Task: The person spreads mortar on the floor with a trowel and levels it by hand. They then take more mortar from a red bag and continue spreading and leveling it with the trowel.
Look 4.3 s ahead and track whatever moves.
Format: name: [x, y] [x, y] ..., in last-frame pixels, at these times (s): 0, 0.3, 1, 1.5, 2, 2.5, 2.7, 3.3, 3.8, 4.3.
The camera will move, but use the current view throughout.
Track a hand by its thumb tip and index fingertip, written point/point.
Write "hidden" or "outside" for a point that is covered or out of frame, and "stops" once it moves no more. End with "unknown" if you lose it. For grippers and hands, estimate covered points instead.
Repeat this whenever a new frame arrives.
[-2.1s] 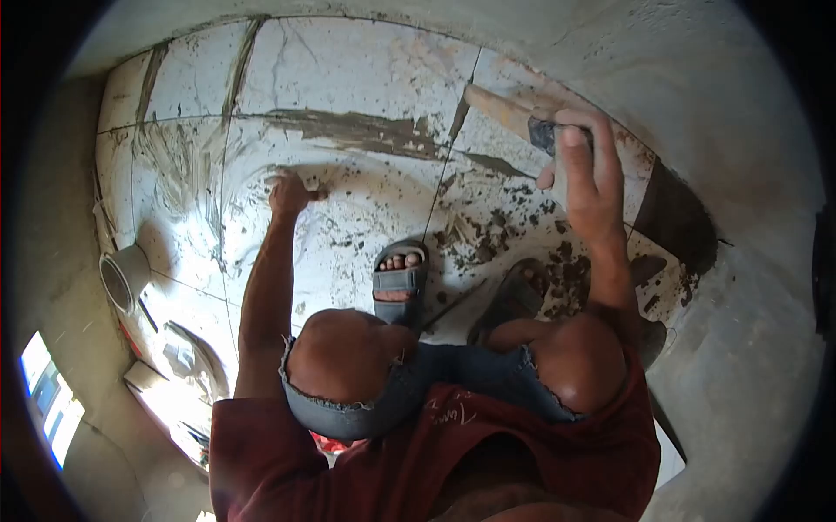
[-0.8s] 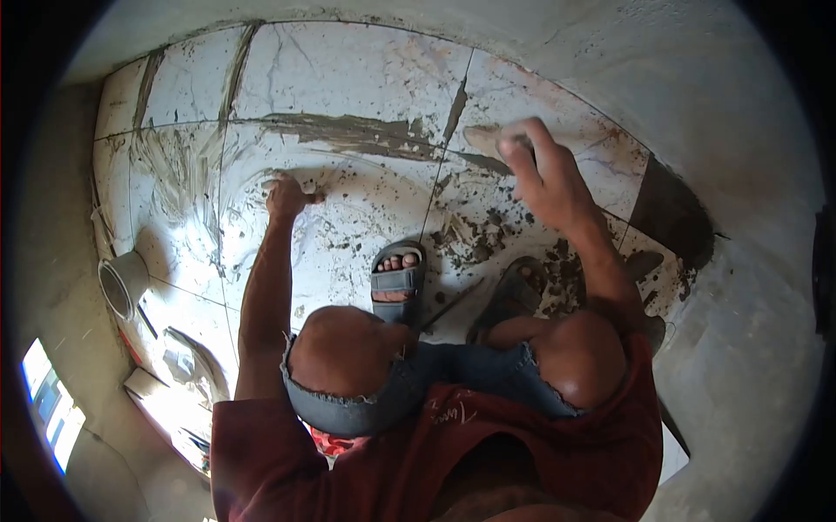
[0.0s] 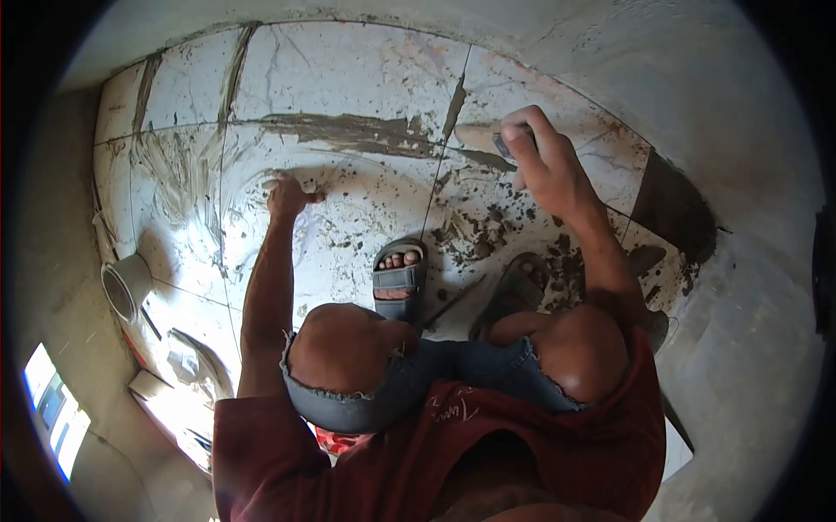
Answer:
hammer with wooden handle: [494, 138] [496, 137] [505, 126] [506, 129] [496, 133] [488, 136] [500, 132] [505, 129] [505, 131] [495, 135]
right hand: [514, 129]/[514, 134] [515, 132]/[512, 130] [543, 131]/[538, 128] [526, 124]/[524, 120] [521, 122]/[522, 128] [508, 132]/[505, 128] [531, 138]/[523, 131] [544, 139]/[540, 135] [528, 134]/[527, 128] [523, 129]/[522, 127]

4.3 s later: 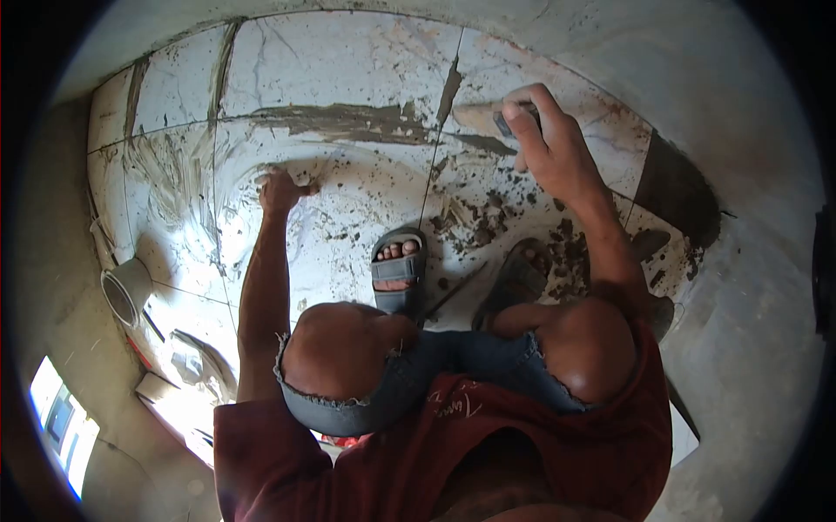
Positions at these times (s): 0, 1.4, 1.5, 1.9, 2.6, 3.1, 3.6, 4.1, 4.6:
hammer with wooden handle: [490, 117] [500, 119] [512, 118] [529, 114] [508, 231] [493, 245] stops
pointed steel trowel: [640, 252] [640, 252] [640, 252] [640, 252] [640, 252] [640, 252] [647, 242] [491, 117] [504, 70]
left hand: [318, 190]/[271, 170] [316, 191]/[276, 171] [315, 187]/[270, 162] [318, 190]/[284, 179] [316, 190]/[275, 165] [313, 190]/[272, 164] [318, 179]/[277, 165] [299, 175]/[275, 170] [302, 173]/[276, 168]
right hand: [519, 110]/[518, 108] [522, 108]/[522, 114] [533, 108]/[532, 108] [574, 111]/[564, 111] [579, 219]/[559, 220] [592, 255]/[598, 248] [625, 250]/[631, 248] [516, 160]/[521, 137] [538, 111]/[529, 82]

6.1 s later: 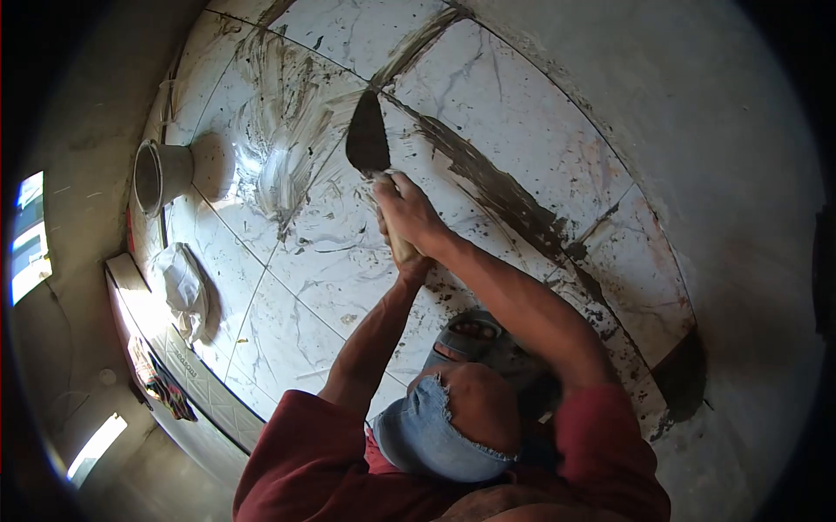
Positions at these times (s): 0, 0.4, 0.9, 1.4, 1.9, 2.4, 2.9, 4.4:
pointed steel trowel: [374, 162] [395, 153] [502, 255] [588, 320] [634, 357] [688, 415] [643, 332] [605, 352]
left hand: [427, 227]/[416, 210] [432, 221]/[409, 198] [431, 217]/[410, 194] [433, 218]/[411, 194] [433, 218]/[412, 192] [431, 193]/[414, 174] [554, 284]/[571, 264] [562, 290]/[581, 270]
right hand: [376, 185]/[379, 188] [395, 173]/[396, 177] [501, 278]/[497, 269] [584, 347]/[581, 337] [627, 377]/[630, 368] [677, 436]/[683, 427] [633, 361]/[643, 345] [594, 376]/[599, 361]

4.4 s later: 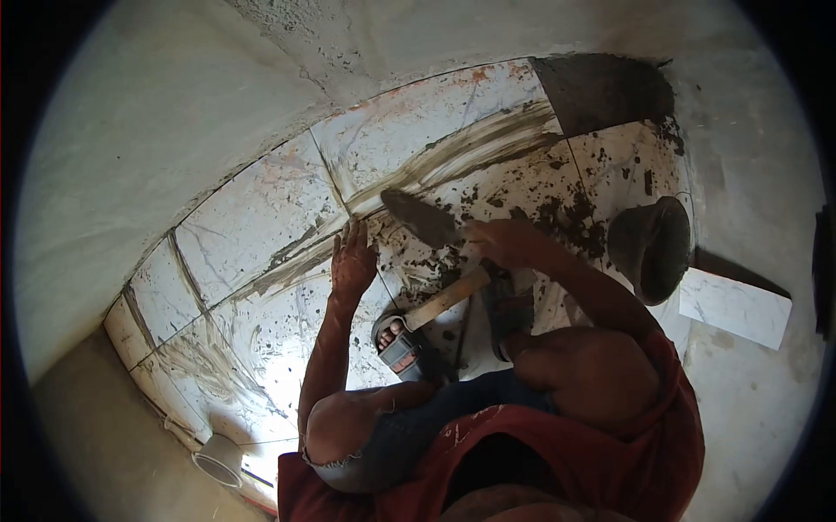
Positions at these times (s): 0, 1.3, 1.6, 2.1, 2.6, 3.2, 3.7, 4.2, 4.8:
pointed steel trowel: [441, 230] [552, 133] [445, 188] [411, 212] [399, 206] [543, 154] [670, 112] [428, 196] [209, 320]
left hand: [375, 245]/[363, 219] [377, 243]/[364, 215] [388, 281]/[382, 253] [381, 318]/[369, 296] [357, 308]/[346, 288] [350, 318]/[338, 301] [337, 335]/[326, 320] [285, 396]/[274, 404] [306, 435]/[310, 445]
right hand: [479, 246]/[473, 227] [574, 171]/[577, 145] [488, 216]/[480, 195] [458, 227]/[445, 215] [442, 222]/[426, 208] [579, 167]/[560, 153] [691, 135]/[690, 133] [465, 216]/[447, 189] [222, 325]/[224, 308]

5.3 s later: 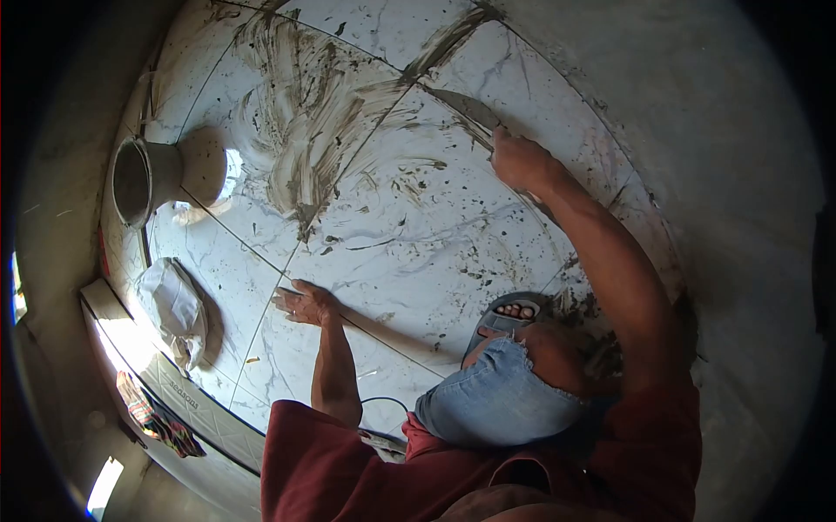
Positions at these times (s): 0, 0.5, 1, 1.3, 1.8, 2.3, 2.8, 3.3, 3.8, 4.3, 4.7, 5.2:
pointed steel trowel: [486, 121] [621, 262] [670, 311] [660, 236] [645, 221] [632, 233] [609, 263] [571, 125] [495, 39] [475, 36] [439, 73] [398, 94]
right hand: [507, 150]/[508, 139] [632, 295]/[632, 285] [673, 340]/[678, 331] [651, 270]/[666, 259] [640, 261]/[654, 242] [636, 275]/[643, 253] [613, 306]/[616, 293] [579, 170]/[593, 155] [495, 62]/[510, 53] [473, 55]/[485, 57] [437, 92]/[452, 80] [391, 127]/[415, 121]

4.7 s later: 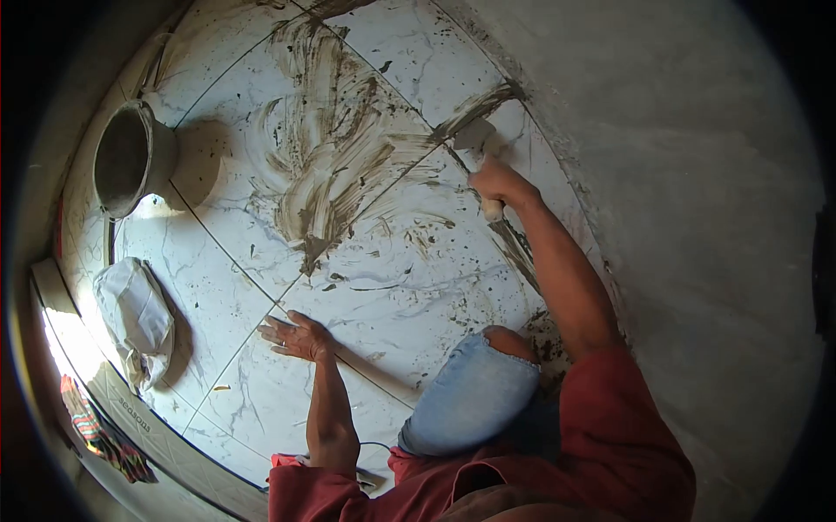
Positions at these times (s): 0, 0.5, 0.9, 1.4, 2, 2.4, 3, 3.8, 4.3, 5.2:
pointed steel trowel: [477, 147] [453, 163] [465, 162] [477, 154] [461, 106] [420, 91] [425, 95] [452, 130] [490, 172] [599, 345]
right hand: [474, 166]/[483, 156] [443, 191]/[456, 188] [461, 194]/[470, 187] [485, 167]/[494, 176] [493, 132]/[496, 104] [445, 98]/[442, 76] [458, 109]/[454, 89] [490, 150]/[486, 125] [528, 194]/[522, 172] [611, 362]/[609, 348]

